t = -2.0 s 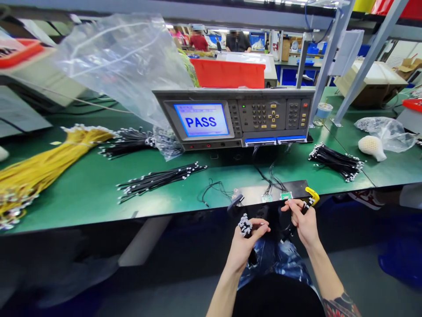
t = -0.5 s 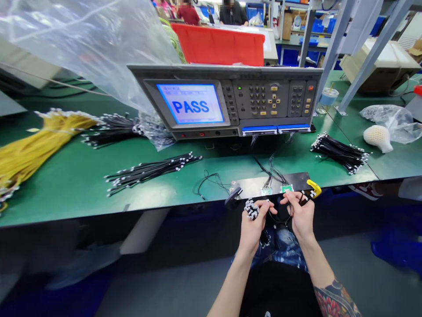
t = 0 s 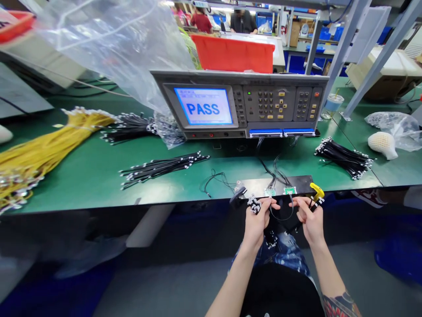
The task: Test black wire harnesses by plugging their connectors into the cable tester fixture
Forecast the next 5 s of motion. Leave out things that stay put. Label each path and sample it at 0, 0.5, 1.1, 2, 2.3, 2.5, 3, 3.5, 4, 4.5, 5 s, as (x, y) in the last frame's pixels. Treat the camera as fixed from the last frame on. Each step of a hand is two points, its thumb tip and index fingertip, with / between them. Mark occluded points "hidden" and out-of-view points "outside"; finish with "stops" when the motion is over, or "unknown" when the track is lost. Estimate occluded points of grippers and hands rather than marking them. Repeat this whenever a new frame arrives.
bundle of black wire harnesses with white connectors: (257, 212) (258, 213) (254, 216) (267, 238) (270, 237) (266, 233) (263, 229) (249, 226) (260, 224) (258, 220) (259, 212)
smaller bundle of black wire harnesses with white connectors: (310, 211) (311, 214) (301, 208) (296, 231) (299, 228) (304, 223) (316, 213) (303, 209) (303, 209) (303, 208) (308, 210)
left hand: (275, 196)/(275, 202) (275, 195)/(275, 201) (274, 201)/(273, 210) (297, 250)/(287, 251) (291, 236)/(289, 245) (285, 226)/(289, 239) (280, 220)/(284, 227) (265, 213)/(267, 215) (277, 210)/(280, 217) (276, 205)/(278, 211) (274, 196)/(275, 205)
right hand: (298, 198)/(293, 200) (299, 202)/(294, 203) (290, 197)/(284, 205) (274, 231)/(272, 229) (278, 226)/(276, 227) (287, 215)/(283, 217) (307, 198)/(302, 202) (289, 196)/(287, 205) (290, 196)/(288, 205) (289, 195)/(287, 202) (294, 196)/(291, 202)

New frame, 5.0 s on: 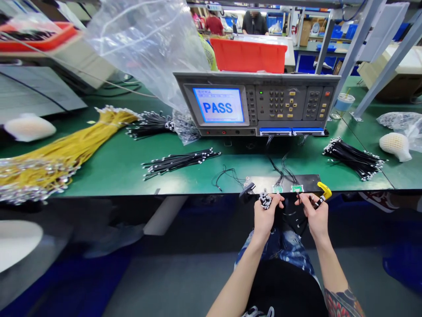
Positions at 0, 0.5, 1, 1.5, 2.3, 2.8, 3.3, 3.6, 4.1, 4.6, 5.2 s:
bundle of black wire harnesses with white connectors: (266, 207) (266, 207) (268, 219) (272, 222) (266, 216) (267, 211) (267, 207) (267, 205) (264, 218) (273, 226) (259, 215)
smaller bundle of black wire harnesses with white connectors: (315, 208) (314, 209) (318, 209) (323, 210) (311, 208) (311, 205) (312, 206) (313, 206) (313, 209) (308, 214) (311, 206)
left hand: (281, 192)/(282, 202) (280, 191)/(281, 200) (290, 214)/(291, 217) (288, 211)/(294, 223) (282, 205)/(285, 212) (285, 198)/(287, 204) (282, 192)/(283, 203) (281, 190)/(283, 199) (286, 209)/(282, 214) (293, 220)/(292, 238) (274, 203)/(276, 209)
right hand: (301, 194)/(298, 199) (301, 195)/(297, 198) (311, 198)/(308, 208) (314, 194)/(309, 197) (296, 192)/(294, 199) (296, 191)/(295, 196) (297, 192)/(295, 196) (301, 192)/(295, 198) (307, 196)/(306, 210) (292, 208)/(293, 210) (295, 194)/(295, 199)

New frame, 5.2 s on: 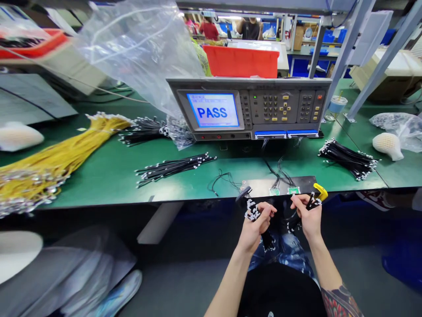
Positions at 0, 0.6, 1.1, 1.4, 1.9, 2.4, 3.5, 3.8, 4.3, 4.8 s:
bundle of black wire harnesses with white connectors: (256, 219) (262, 213) (261, 211) (261, 210) (262, 210) (260, 213) (253, 221) (256, 220) (264, 216) (263, 209)
left hand: (271, 206)/(273, 213) (278, 199)/(279, 206) (275, 196)/(277, 204) (276, 196)/(278, 204) (276, 194)/(278, 202) (279, 199)/(277, 210) (272, 207)/(274, 208) (271, 208)/(274, 206) (281, 202)/(284, 206) (277, 195)/(279, 202)
right hand: (292, 196)/(292, 201) (293, 193)/(293, 199) (293, 194)/(292, 198) (293, 195)/(292, 199) (293, 196)/(292, 199) (293, 196)/(289, 208) (308, 192)/(306, 197) (293, 195)/(293, 200) stops

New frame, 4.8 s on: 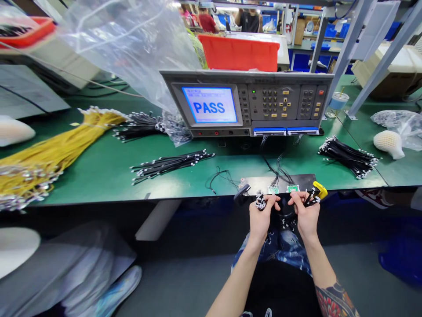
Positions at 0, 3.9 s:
bundle of black wire harnesses with white connectors: (261, 208) (245, 260)
left hand: (276, 193)/(278, 201) (256, 245)/(254, 262)

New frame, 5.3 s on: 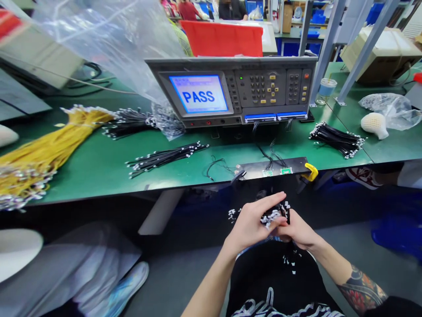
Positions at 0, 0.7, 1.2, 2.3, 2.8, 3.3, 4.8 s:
bundle of black wire harnesses with white connectors: (254, 216) (247, 218) (245, 218) (251, 220) (268, 259) (264, 242) (249, 197)
smaller bundle of black wire harnesses with white connectors: (288, 225) (286, 236) (285, 234) (284, 233) (281, 233) (298, 213) (298, 185)
left hand: (281, 217)/(287, 195) (270, 222)/(285, 206) (271, 223)/(283, 205) (269, 207)/(274, 204) (284, 248)/(286, 263) (275, 230)/(274, 246) (262, 189)/(266, 196)
right hand: (269, 235)/(282, 226) (264, 230)/(273, 226) (263, 232)/(272, 226) (272, 222)/(290, 232) (268, 234)/(252, 224) (278, 211)/(274, 214) (284, 175)/(282, 183)

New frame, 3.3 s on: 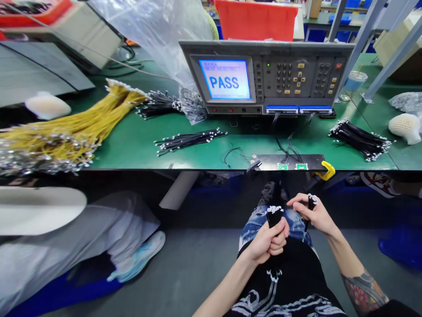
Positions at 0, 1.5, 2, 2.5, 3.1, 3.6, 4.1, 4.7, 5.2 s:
bundle of black wire harnesses with white connectors: (274, 231) (264, 186) (268, 179) (267, 178) (268, 179) (269, 178) (266, 186) (277, 191) (275, 189)
smaller bundle of black wire harnesses with white connectors: (310, 209) (312, 182) (313, 180) (312, 179) (313, 180) (312, 181) (314, 186) stops
left hand: (287, 221)/(283, 236) (278, 180)/(279, 188) (285, 171)/(286, 179) (285, 170)/(286, 175) (281, 168)/(284, 174) (282, 168)/(285, 176) (282, 178)/(285, 181) (289, 182)/(290, 202) (288, 183)/(286, 194)
right hand: (290, 204)/(285, 206) (299, 169)/(295, 177) (298, 170)/(295, 175) (298, 169)/(295, 175) (298, 169)/(294, 175) (299, 171)/(295, 175) (310, 171)/(311, 188) (289, 183)/(288, 187) (310, 170)/(302, 176)

